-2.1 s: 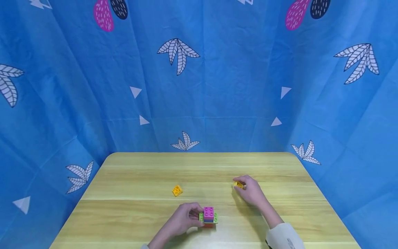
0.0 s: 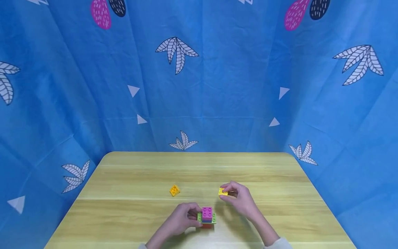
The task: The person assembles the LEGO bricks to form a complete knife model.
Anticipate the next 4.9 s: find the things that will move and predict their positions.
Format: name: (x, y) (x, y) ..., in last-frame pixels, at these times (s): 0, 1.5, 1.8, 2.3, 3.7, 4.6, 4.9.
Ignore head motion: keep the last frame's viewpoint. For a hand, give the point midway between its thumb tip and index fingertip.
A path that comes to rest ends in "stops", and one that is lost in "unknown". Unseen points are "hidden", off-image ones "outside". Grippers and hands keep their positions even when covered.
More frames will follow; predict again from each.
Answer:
yellow square LEGO brick: (223, 192) (209, 209) stops
right hand: (222, 194) (208, 212) (207, 212) stops

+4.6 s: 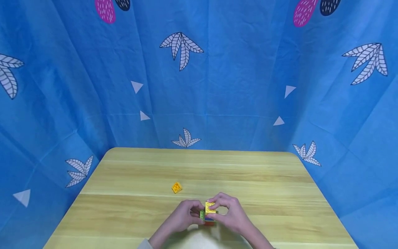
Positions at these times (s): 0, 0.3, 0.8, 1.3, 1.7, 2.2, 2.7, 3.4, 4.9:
left hand: (207, 218) (207, 218) (207, 218) (207, 219) (208, 218) (208, 219) (208, 219) (209, 218) (195, 193)
right hand: (209, 212) (209, 213) (209, 212) (209, 212) (210, 213) (214, 208) (215, 215) (216, 218) (216, 213)

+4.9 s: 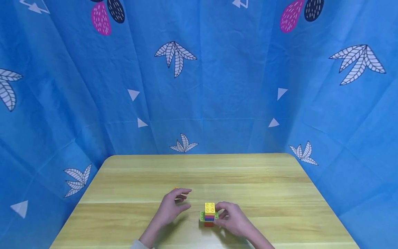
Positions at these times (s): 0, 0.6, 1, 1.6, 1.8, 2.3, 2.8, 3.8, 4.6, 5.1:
orange-yellow sloped LEGO brick: (176, 193) (176, 193) (176, 193) (177, 193) (177, 193) (177, 190) (175, 188) (183, 190) (199, 198) (205, 204)
left hand: (193, 197) (181, 187) (182, 190) (183, 192) (183, 192) (182, 189) (179, 187) (188, 189) (202, 198) (208, 203)

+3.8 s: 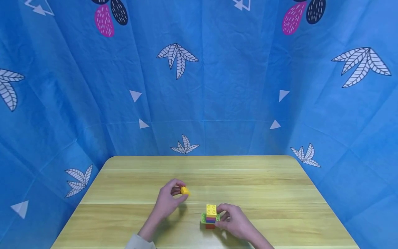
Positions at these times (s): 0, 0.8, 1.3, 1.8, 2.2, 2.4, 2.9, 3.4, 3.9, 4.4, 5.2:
orange-yellow sloped LEGO brick: (185, 191) (201, 199) (207, 205) (210, 207) stops
left hand: (189, 190) (203, 199) (209, 204) (213, 207) stops

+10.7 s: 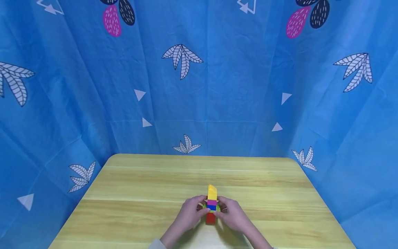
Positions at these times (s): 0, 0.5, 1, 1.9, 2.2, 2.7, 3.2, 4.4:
multicolored LEGO brick stack: (211, 208) (211, 204) (211, 202) stops
yellow square LEGO brick: (213, 197) (211, 191) stops

